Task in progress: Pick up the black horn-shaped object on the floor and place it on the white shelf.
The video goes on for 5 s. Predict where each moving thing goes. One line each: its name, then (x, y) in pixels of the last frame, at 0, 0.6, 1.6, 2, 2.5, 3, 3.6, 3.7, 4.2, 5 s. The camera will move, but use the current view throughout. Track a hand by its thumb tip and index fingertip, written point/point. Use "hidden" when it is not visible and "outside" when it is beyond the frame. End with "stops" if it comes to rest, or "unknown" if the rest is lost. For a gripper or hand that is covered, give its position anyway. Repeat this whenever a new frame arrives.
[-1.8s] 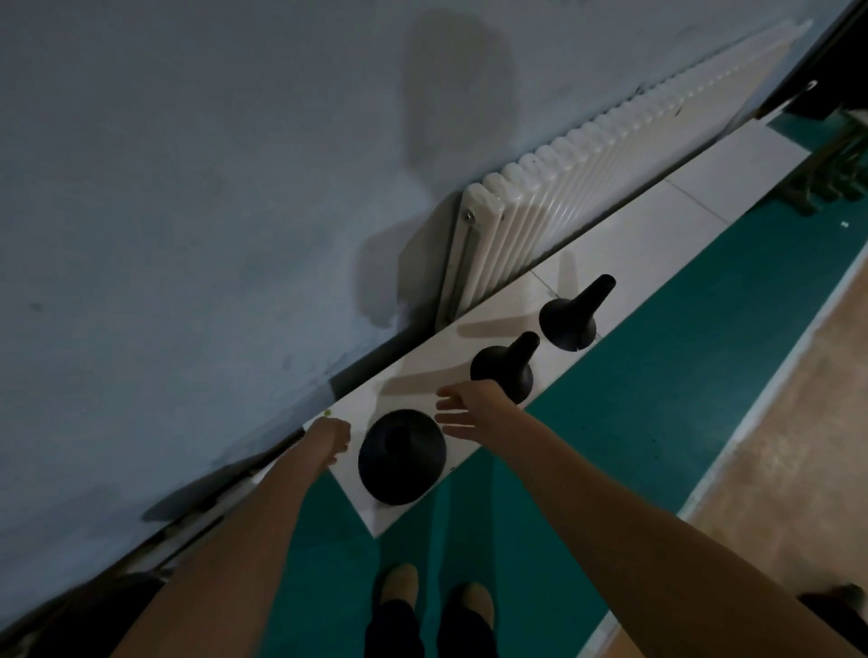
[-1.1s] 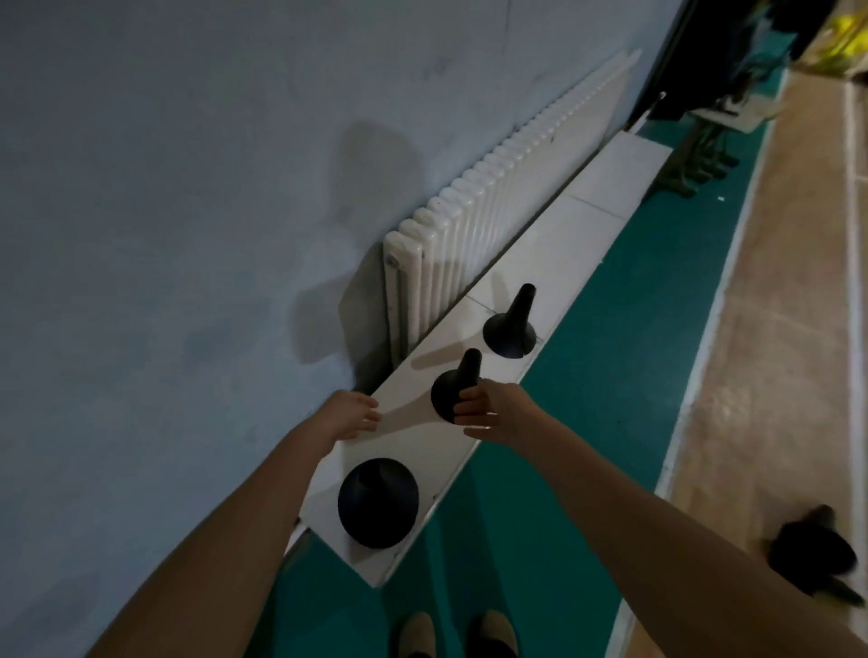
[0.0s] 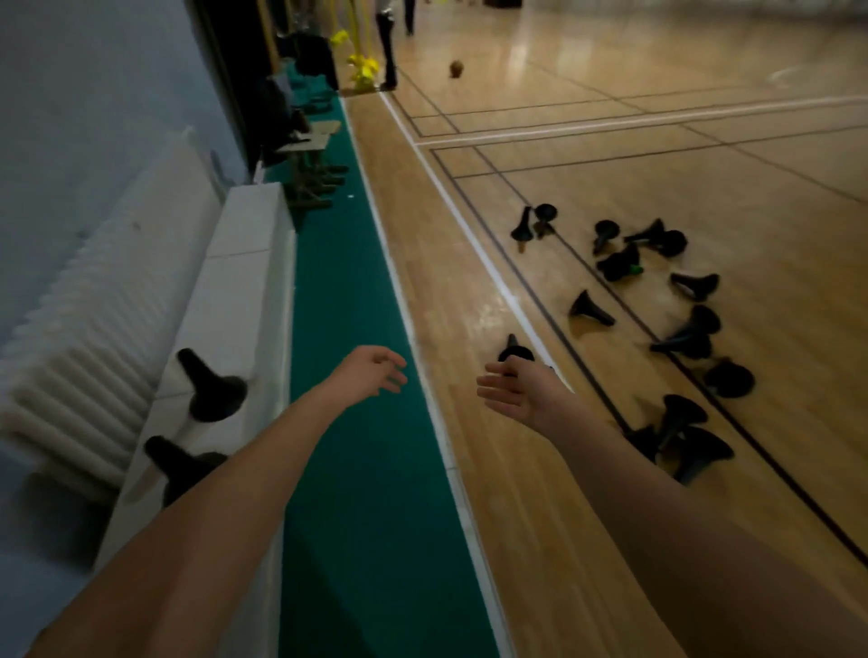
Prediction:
left hand: (388, 365)/(403, 369) (663, 387)/(665, 388) outside outside outside outside outside outside outside outside
right hand: (502, 367)/(486, 373) (833, 461)/(802, 457) outside outside outside outside outside outside outside outside

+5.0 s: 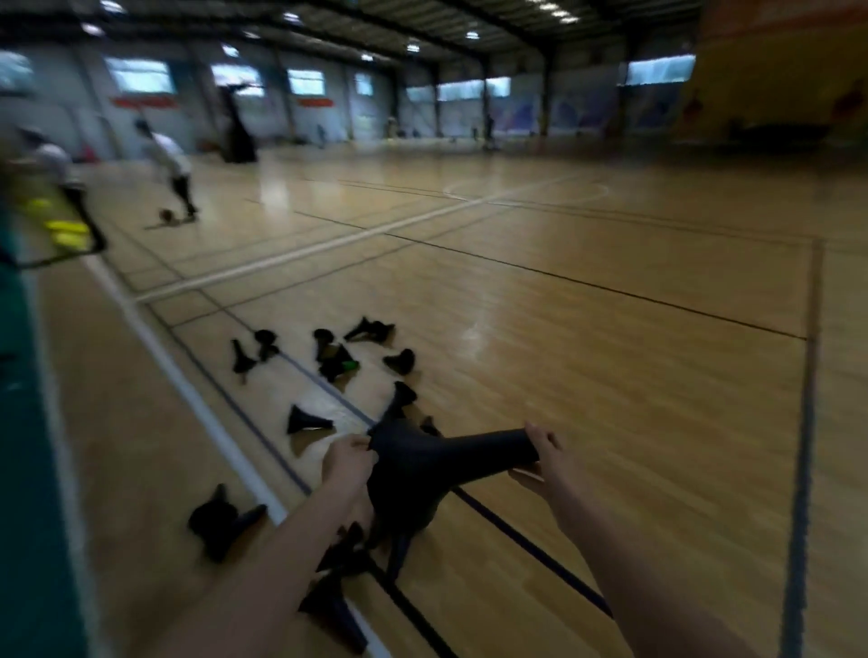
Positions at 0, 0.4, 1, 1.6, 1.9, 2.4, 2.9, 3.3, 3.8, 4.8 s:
black horn-shaped cone: (437, 464) (154, 571) outside hidden hidden hidden outside outside outside hidden
left hand: (371, 456)/(377, 448) outside unknown
right hand: (526, 423)/(525, 432) (240, 491)/(248, 506) outside unknown

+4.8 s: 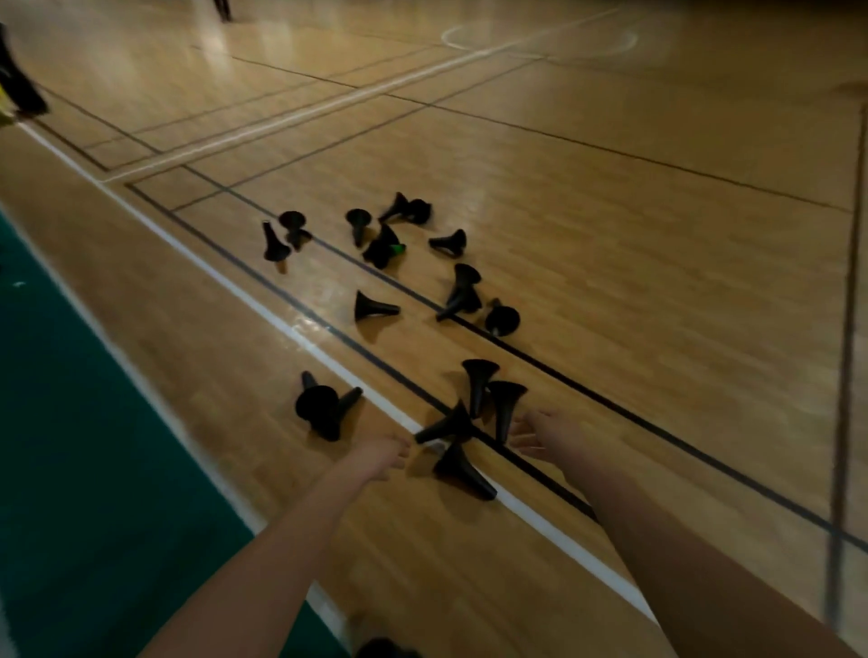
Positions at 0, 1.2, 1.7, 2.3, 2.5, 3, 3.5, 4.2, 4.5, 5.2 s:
black horn-shaped cone: (461, 469) (461, 469) (465, 466) (480, 403) (474, 366) (419, 294) (348, 286) (174, 450) (68, 561) outside
left hand: (402, 443)/(411, 446) (443, 438)/(446, 448) (448, 452)/(451, 451) (455, 385)/(457, 384) (447, 344)/(450, 344) (380, 278)/(389, 275) (299, 280)/(301, 279) (77, 502)/(84, 495) outside outside
right hand: (522, 413)/(514, 422) (503, 469)/(501, 476) (488, 493)/(491, 495) (524, 423)/(527, 426) (529, 380)/(527, 380) (497, 277)/(489, 279) (423, 239)/(420, 242) (255, 336)/(252, 342) (146, 414)/(148, 416) outside

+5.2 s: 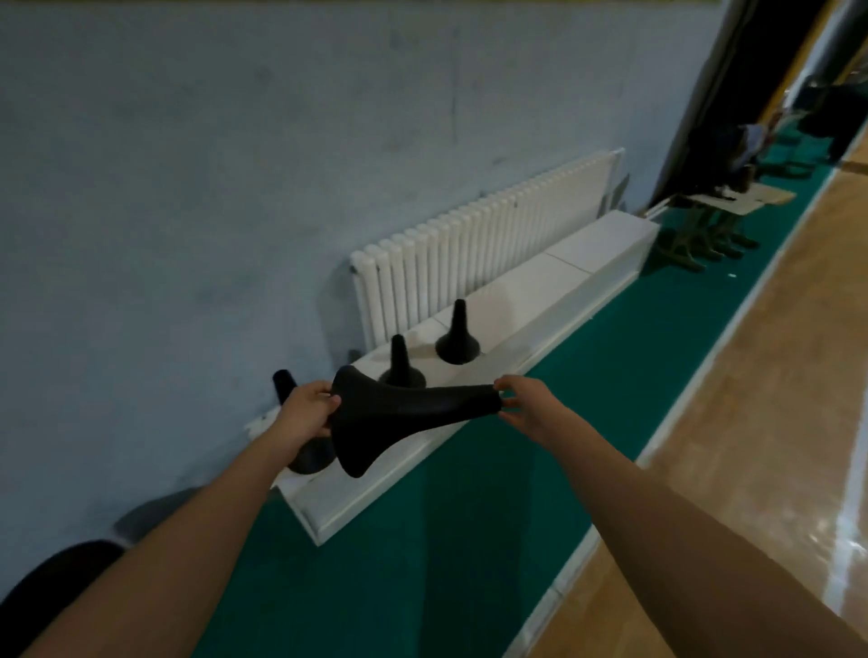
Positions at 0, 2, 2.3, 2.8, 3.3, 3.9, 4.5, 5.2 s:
black horn-shaped cone: (399, 412) (307, 413) (307, 423) (307, 423) (307, 423) (307, 423) hidden hidden
left hand: (337, 398)/(346, 397) (262, 404)/(262, 402) (277, 395)/(284, 390) (269, 358)/(279, 361) (317, 292)/(326, 293) (384, 232)/(397, 232) (429, 252)/(437, 254) (649, 392)/(664, 407)
right hand: (496, 390)/(493, 389) (298, 330)/(287, 322) (293, 349)/(281, 345) (312, 330)/(306, 331) (375, 262)/(373, 267) (461, 218)/(458, 222) (499, 263)/(495, 262) (784, 494)/(771, 490)

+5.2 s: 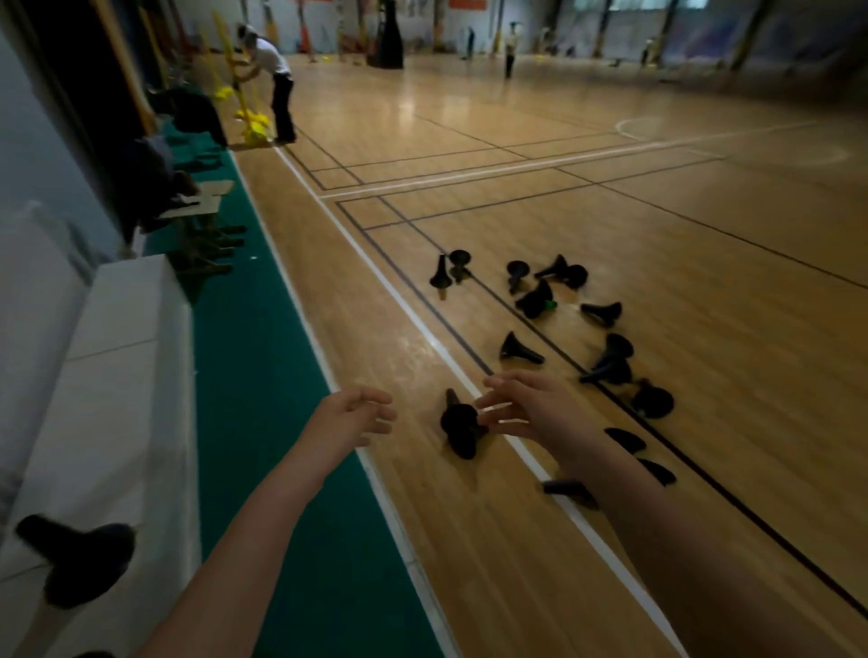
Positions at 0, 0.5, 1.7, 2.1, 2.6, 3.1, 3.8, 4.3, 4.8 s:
left hand: (375, 405)/(393, 403) (578, 395)/(592, 399) (672, 335)/(686, 342) (682, 337)/(695, 342) (648, 314)/(657, 318) (603, 342)/(609, 346) (557, 462)/(560, 467) (553, 486)/(550, 489) (566, 462)/(560, 466)
right hand: (493, 382)/(482, 385) (689, 408)/(670, 407) (760, 354)/(749, 353) (770, 347)/(755, 351) (717, 315)/(706, 319) (672, 341)/(664, 345) (613, 464)/(614, 466) (604, 483)/(603, 478) (613, 459)/(616, 452)

